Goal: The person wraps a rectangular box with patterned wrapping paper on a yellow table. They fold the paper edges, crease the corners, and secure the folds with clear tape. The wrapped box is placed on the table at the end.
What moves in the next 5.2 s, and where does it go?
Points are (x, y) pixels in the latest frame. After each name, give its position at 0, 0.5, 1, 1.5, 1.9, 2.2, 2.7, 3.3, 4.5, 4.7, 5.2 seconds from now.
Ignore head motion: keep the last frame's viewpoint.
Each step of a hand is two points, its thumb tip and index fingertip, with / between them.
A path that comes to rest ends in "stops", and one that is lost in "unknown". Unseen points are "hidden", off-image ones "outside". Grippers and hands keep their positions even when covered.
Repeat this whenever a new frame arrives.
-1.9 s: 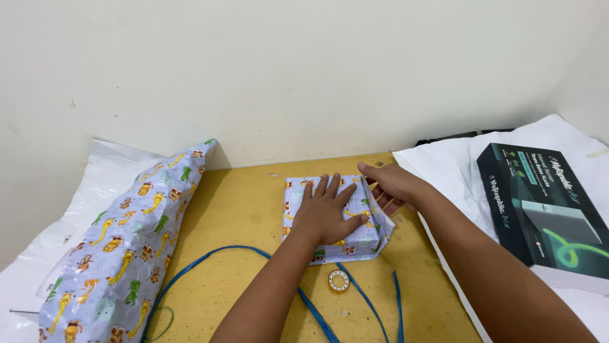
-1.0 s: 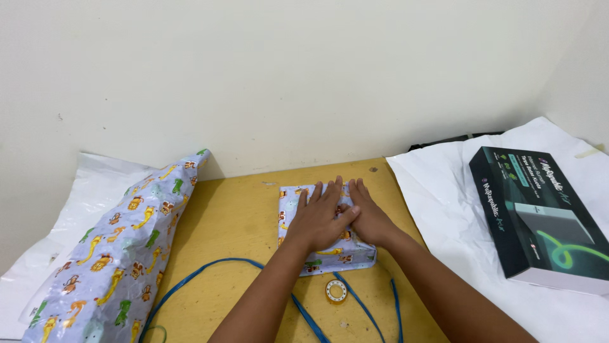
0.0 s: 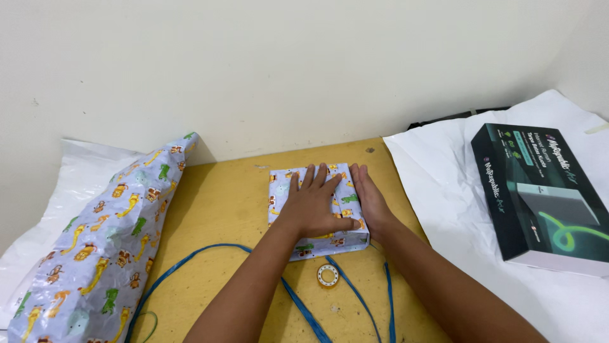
box wrapped in animal-print paper: (317, 210) (316, 208) (313, 211) (312, 211) (318, 157) (305, 173) (303, 178) (311, 179) (300, 181) stops
left hand: (356, 230)/(338, 176) (357, 229)/(336, 175) (355, 230)/(334, 177) (338, 200)/(327, 172) (321, 189)/(305, 147) (319, 183)/(280, 124) (340, 200)/(329, 157) (306, 195)/(291, 144) (245, 159)/(245, 158) (242, 159)/(246, 151) (236, 172)/(248, 161)
right hand: (366, 168)/(349, 169) (404, 223)/(382, 217) (378, 229)/(369, 220) (342, 188)/(337, 203) (340, 174)/(362, 120) (334, 195)/(341, 147) (342, 196)/(344, 151) (337, 186)/(336, 153) (337, 182)/(319, 146) stops

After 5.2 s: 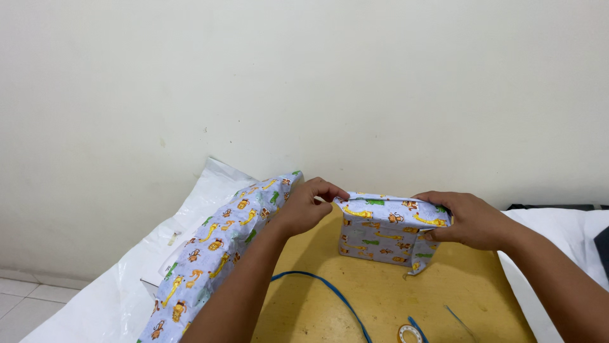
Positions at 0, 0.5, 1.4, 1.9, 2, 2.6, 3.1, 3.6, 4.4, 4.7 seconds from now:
left hand: (333, 204)/(346, 198) (347, 231)/(356, 229) (387, 218)/(403, 193) (388, 219)/(388, 212) (388, 221)/(386, 216) (380, 218)/(376, 217) (380, 223)/(377, 222) (371, 216)/(374, 197) (366, 191)/(371, 183) (366, 191)/(370, 182)
right hand: (426, 240)/(413, 203) (427, 221)/(403, 193) (430, 218)/(407, 195) (428, 220)/(406, 198) (429, 222)/(407, 200) (428, 226)/(409, 201) (429, 226)/(410, 200) (428, 224)/(411, 198) (435, 225)/(418, 194) (437, 223)/(416, 192)

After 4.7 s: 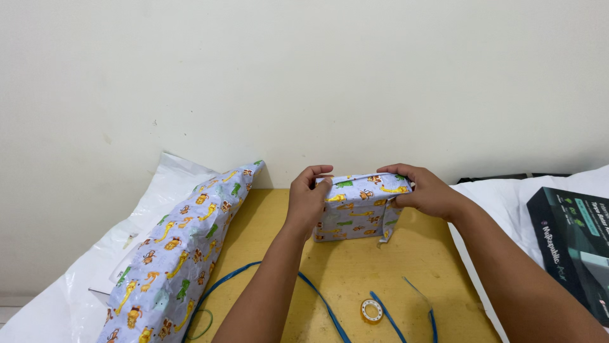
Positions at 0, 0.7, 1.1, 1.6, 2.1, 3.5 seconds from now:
small roll of clear tape: (371, 311) (371, 311) (371, 311) (371, 311) (371, 311) (349, 229)
left hand: (329, 180)/(333, 171) (338, 236)/(339, 228) (337, 239)/(338, 234) (338, 241)/(339, 234) (346, 257)/(343, 232) (346, 244)/(342, 216)
right hand: (398, 205)/(378, 177) (394, 235)/(389, 219) (397, 241)/(388, 220) (374, 238)/(388, 226) (368, 239)/(369, 209) (350, 239)/(355, 229)

